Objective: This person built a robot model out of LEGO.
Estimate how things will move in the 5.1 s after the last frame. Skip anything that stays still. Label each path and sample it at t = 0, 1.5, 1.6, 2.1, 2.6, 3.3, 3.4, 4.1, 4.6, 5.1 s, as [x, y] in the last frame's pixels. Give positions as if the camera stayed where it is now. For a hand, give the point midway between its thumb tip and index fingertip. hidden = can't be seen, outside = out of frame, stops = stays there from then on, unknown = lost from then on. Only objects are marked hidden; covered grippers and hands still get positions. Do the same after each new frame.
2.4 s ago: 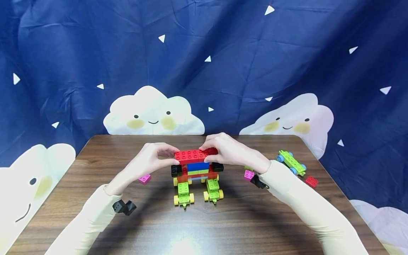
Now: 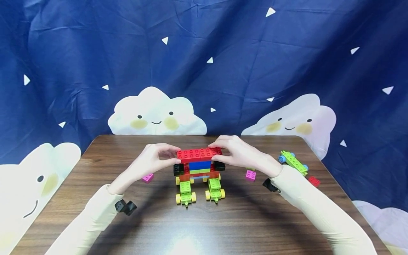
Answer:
LEGO robot model on green wheeled bases: [200, 171] [203, 170] [204, 170] [207, 169] [212, 169] [215, 169] stops
left hand: [186, 156] [190, 154] [191, 154] [193, 154] [199, 154] [200, 153] [197, 152] [181, 151] [189, 159] [188, 160]
right hand: [215, 154] [218, 155] [218, 155] [223, 155] [229, 154] [233, 154] stops

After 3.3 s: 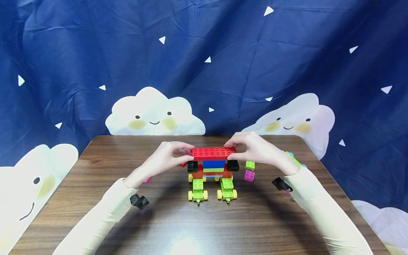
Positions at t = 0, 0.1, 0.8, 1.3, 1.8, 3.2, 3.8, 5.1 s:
red 2x4 LEGO brick: [184, 164] [184, 164] [184, 164] [184, 158] [183, 157] [202, 138] [216, 146] [216, 148]
left hand: [198, 154] [195, 152] [179, 151] [187, 160] [186, 160] [200, 139] [213, 146] [213, 147]

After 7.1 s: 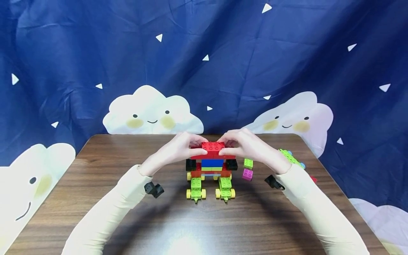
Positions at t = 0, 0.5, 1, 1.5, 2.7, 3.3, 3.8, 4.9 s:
left hand: [213, 149] [212, 149] [213, 149] [212, 149] [212, 149] [212, 148] [212, 148] [161, 159]

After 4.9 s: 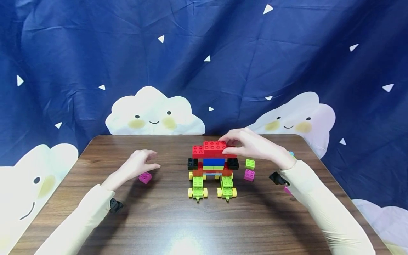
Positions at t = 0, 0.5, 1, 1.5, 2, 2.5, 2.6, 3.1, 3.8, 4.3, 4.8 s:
pink 2x2 LEGO brick: [145, 178] [146, 176] [157, 164] [178, 145] [190, 147] stops
left hand: [163, 159] [151, 178] [162, 165] [184, 147] [195, 148] [198, 148] stops

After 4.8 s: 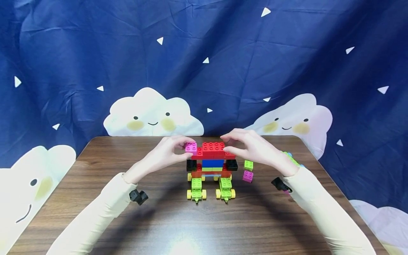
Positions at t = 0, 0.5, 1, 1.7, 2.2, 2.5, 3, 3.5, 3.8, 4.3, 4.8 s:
pink 2x2 LEGO brick: [247, 176] [247, 176] [248, 176] [247, 176] [248, 164] [248, 154] [244, 141] [235, 136] [232, 134] [227, 134] [217, 135]
left hand: [199, 150] [198, 150] [198, 150] [198, 150] [196, 149] [196, 150] [195, 150] [193, 151] [190, 155] [191, 164] [192, 166]
right hand: [228, 146] [249, 153] [253, 174] [253, 176] [254, 164] [253, 154] [251, 141] [242, 136] [240, 135] [235, 136] [225, 136]

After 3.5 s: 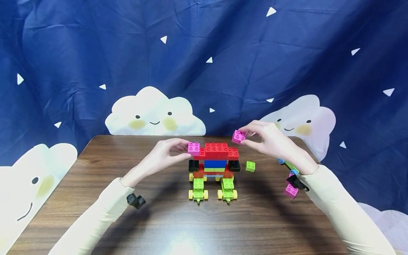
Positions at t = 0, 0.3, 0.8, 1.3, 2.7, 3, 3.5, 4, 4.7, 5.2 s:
pink 2x2 LEGO brick: [238, 137] [236, 135] [231, 135] [220, 135] [188, 143] stops
left hand: [196, 151] [193, 155] [193, 164] stops
right hand: [246, 137] [243, 136] [238, 136] [228, 137] [195, 144] stops

